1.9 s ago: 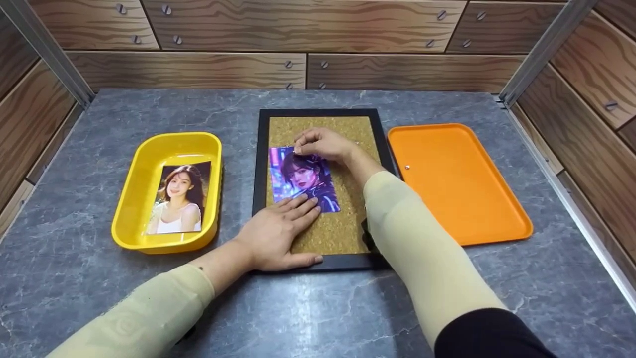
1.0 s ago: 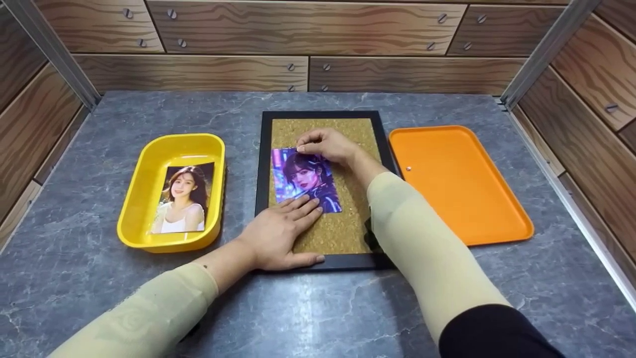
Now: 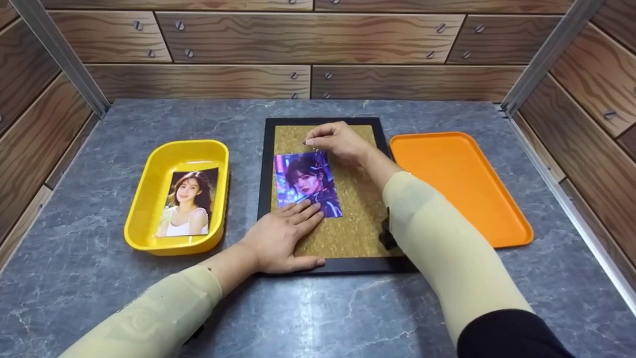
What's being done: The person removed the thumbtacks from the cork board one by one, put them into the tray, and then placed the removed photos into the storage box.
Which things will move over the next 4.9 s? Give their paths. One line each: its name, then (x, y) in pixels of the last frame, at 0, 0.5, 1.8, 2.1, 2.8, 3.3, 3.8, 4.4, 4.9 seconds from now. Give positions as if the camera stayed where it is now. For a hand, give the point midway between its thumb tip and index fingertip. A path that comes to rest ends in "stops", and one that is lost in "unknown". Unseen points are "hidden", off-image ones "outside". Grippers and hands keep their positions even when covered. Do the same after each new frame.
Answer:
small metal thumbtack: (305, 144) (326, 134) (381, 129) (391, 131) (404, 138) (409, 145) (412, 148) (412, 153) (411, 157)
right hand: (316, 149) (337, 140) (389, 137) (397, 138) (411, 145) (417, 151) (420, 155) (420, 159) (420, 162)

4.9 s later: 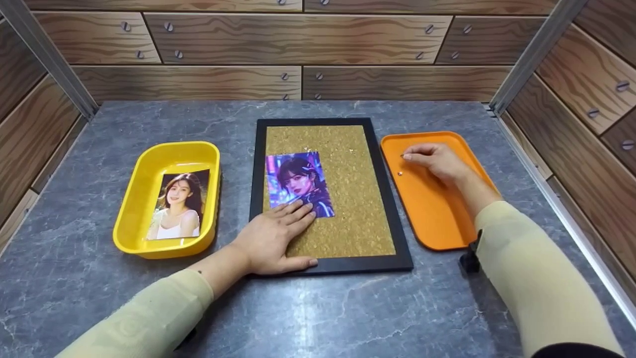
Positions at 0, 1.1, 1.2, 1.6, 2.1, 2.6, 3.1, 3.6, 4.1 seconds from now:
right hand: (410, 161) (406, 167) (407, 167) (408, 167) (410, 159) (411, 148) (398, 135) (370, 132) (346, 140)

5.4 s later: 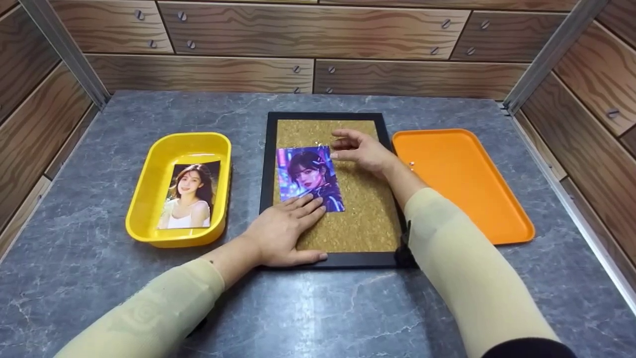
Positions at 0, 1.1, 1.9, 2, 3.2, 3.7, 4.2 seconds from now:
right hand: (341, 150) (338, 155) (338, 156) (338, 156) (341, 165) (342, 171) (343, 177)

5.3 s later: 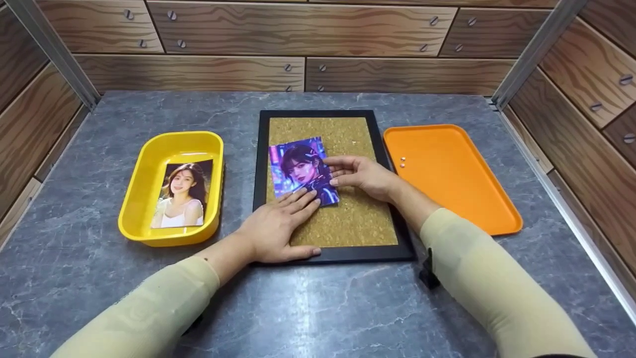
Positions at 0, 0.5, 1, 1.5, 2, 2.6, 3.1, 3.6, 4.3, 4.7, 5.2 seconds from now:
purple neon portrait photo: (302, 174) (304, 174) (304, 174) (304, 173) (306, 171) (307, 166) (306, 157) (296, 151) (263, 146) (250, 146) (234, 150)
right hand: (336, 178) (336, 179) (337, 179) (337, 178) (338, 177) (339, 170) (340, 162) (333, 156) (304, 151) (291, 152) (274, 156)

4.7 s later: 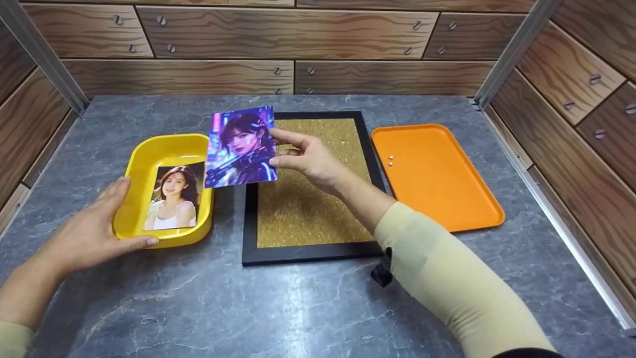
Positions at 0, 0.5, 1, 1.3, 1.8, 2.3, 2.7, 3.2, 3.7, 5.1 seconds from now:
purple neon portrait photo: (241, 147) (226, 152) (203, 158) (196, 162) (192, 164) (188, 166) (184, 169) (181, 173) (180, 174) (187, 175)
yellow plastic storage box: (166, 191) (166, 191) (166, 191) (167, 190) (173, 187) (179, 184) (184, 182) stops
right hand: (282, 152) (265, 156) (246, 162) (237, 166) (233, 167) (226, 167) (221, 171) (218, 174) (216, 175) (213, 178)

